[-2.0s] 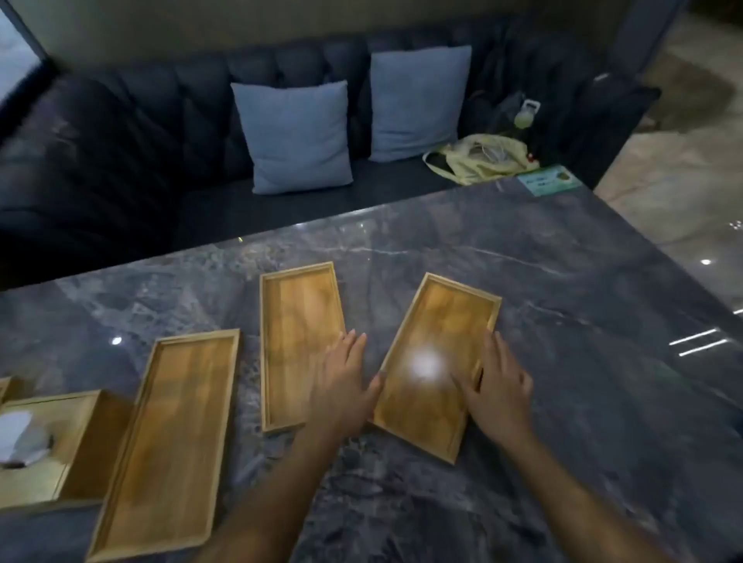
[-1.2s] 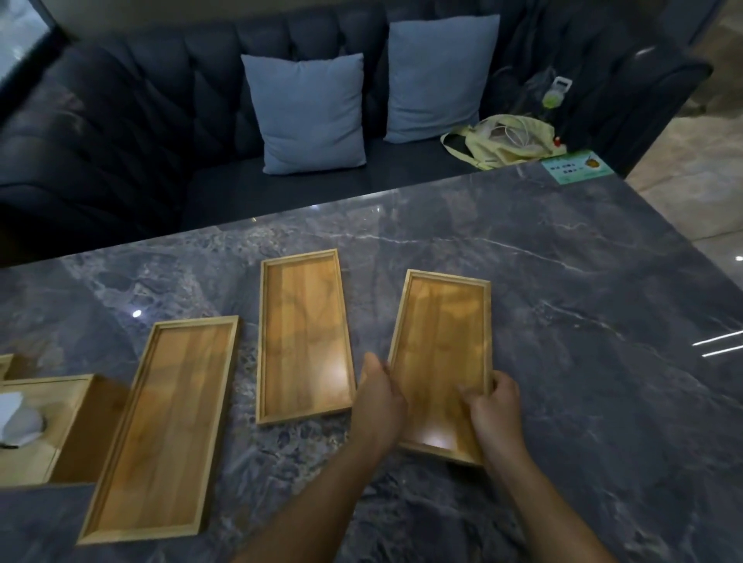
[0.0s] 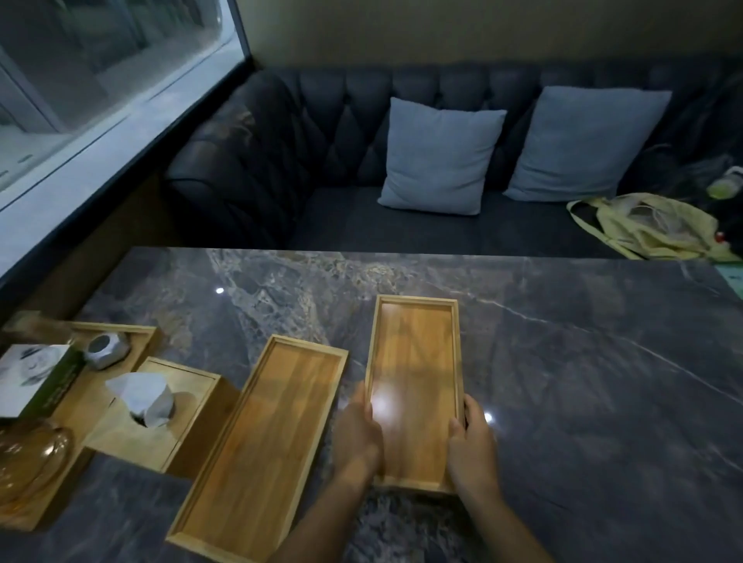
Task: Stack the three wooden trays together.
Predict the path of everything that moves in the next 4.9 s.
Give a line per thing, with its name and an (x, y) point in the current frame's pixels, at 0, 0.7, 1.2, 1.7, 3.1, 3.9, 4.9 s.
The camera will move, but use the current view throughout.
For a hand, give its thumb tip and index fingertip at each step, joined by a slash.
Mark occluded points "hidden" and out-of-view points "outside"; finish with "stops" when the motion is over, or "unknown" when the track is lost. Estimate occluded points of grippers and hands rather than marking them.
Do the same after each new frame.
rectangular wooden tray: (414, 389) (485, 479) (516, 508) (503, 501) (488, 515) (488, 515) hidden
rectangular wooden tray: (265, 445) (265, 445) (265, 445) (265, 445) (283, 465) (420, 501) (495, 495)
left hand: (366, 403)/(373, 382) (505, 560)/(497, 546) (420, 419)/(422, 438) (387, 429)/(379, 453) (249, 482)/(237, 494) (338, 419)/(347, 412) (369, 461)/(363, 479)
right hand: (455, 419)/(450, 391) (535, 465)/(513, 434) (623, 474)/(633, 469) (601, 525)/(596, 530) (292, 496)/(316, 454) (490, 517)/(480, 464) (620, 521)/(604, 532)

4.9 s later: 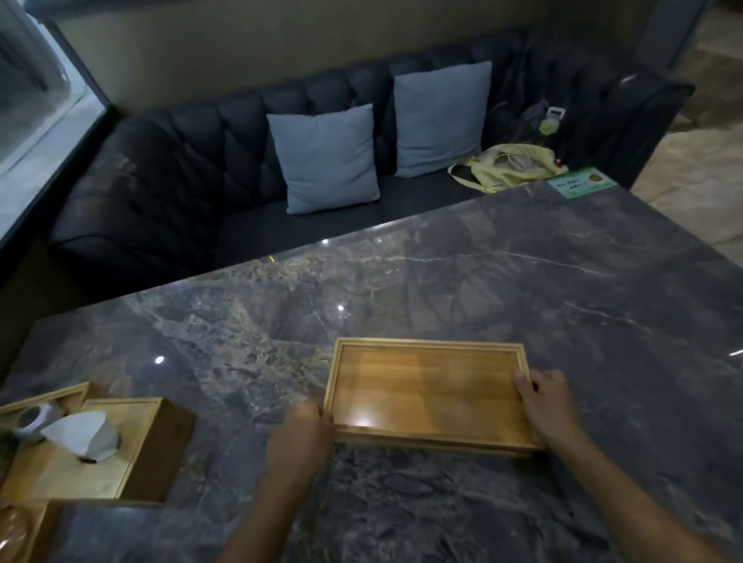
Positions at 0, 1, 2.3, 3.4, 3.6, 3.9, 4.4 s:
rectangular wooden tray: (430, 392) (427, 396) (429, 392) (427, 389) (428, 388) (404, 384) (361, 393)
left hand: (324, 407)/(323, 422) (345, 427)/(345, 388) (336, 445)/(336, 413) (331, 446)/(329, 409) (331, 444)/(337, 409) (303, 415)/(313, 386) (318, 422)/(351, 430)
right hand: (517, 372)/(513, 387) (509, 383)/(501, 364) (503, 459)/(510, 393) (514, 443)/(520, 398) (527, 391)/(506, 409) (514, 397)/(486, 411) (479, 325)/(471, 341)

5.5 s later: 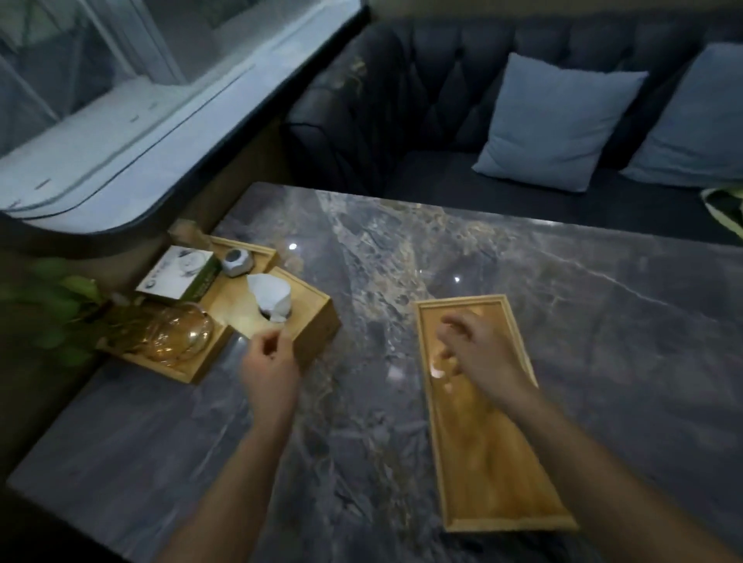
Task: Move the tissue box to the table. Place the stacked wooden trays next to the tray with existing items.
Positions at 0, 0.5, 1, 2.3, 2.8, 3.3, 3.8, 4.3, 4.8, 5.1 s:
rectangular wooden tray: (485, 420) (485, 420) (485, 420) (489, 398) (426, 293) (340, 275) (300, 289) (304, 318) (281, 325) (271, 319)
wooden tissue box: (281, 315) (283, 318) (298, 384) (281, 422) stops
left hand: (286, 331)/(291, 330) (246, 319)/(241, 314) (259, 397)/(249, 391) (444, 417)/(456, 403) (381, 304)/(394, 307) (299, 275)/(312, 278) (253, 285)/(264, 279) (256, 315)/(262, 304) (232, 321)/(243, 315) (184, 343)/(187, 345)
right hand: (437, 327)/(432, 320) (313, 307)/(323, 299) (324, 385)/(344, 366) (529, 391)/(513, 387) (457, 291)/(448, 297) (366, 274)/(356, 277) (317, 298)/(311, 299) (324, 325)/(323, 319) (301, 331)/(299, 329) (291, 333)/(288, 334)

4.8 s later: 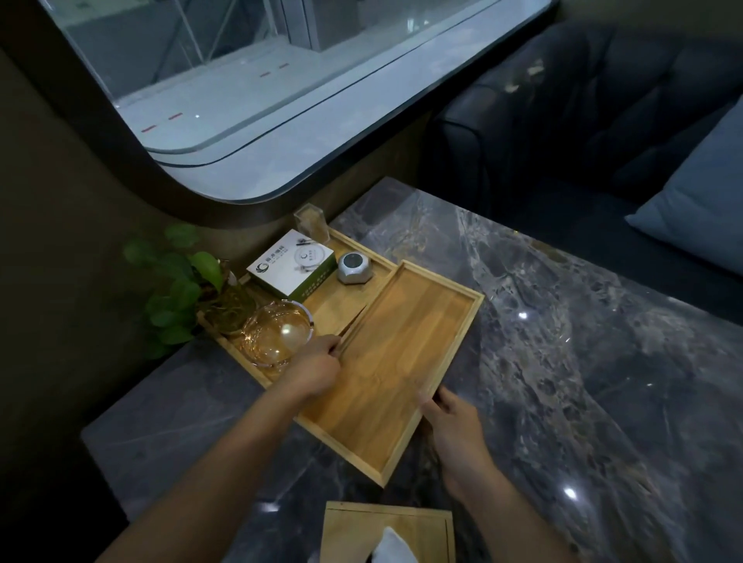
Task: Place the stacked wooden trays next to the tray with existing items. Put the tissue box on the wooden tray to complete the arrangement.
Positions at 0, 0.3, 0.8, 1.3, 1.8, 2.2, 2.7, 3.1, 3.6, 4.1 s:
wooden tissue box: (388, 536) (388, 536) (388, 536) (388, 536) (388, 536) (388, 536) outside outside (193, 473) (181, 396)
left hand: (339, 346)/(348, 338) (287, 361)/(287, 360) (309, 402)/(318, 412) (310, 401)/(319, 415) (309, 405)/(317, 416) (306, 439)/(315, 447) (355, 514)/(358, 490) (277, 542)/(276, 537) (187, 499)/(151, 466) (169, 422)/(136, 400)
right hand: (418, 390)/(411, 381) (404, 385)/(396, 382) (399, 384)/(392, 388) (478, 290)/(469, 296) (468, 297)/(459, 305) (483, 379)/(475, 388) outside/(439, 542) outside/(355, 551) (249, 492)/(255, 419) (233, 436)/(217, 373)

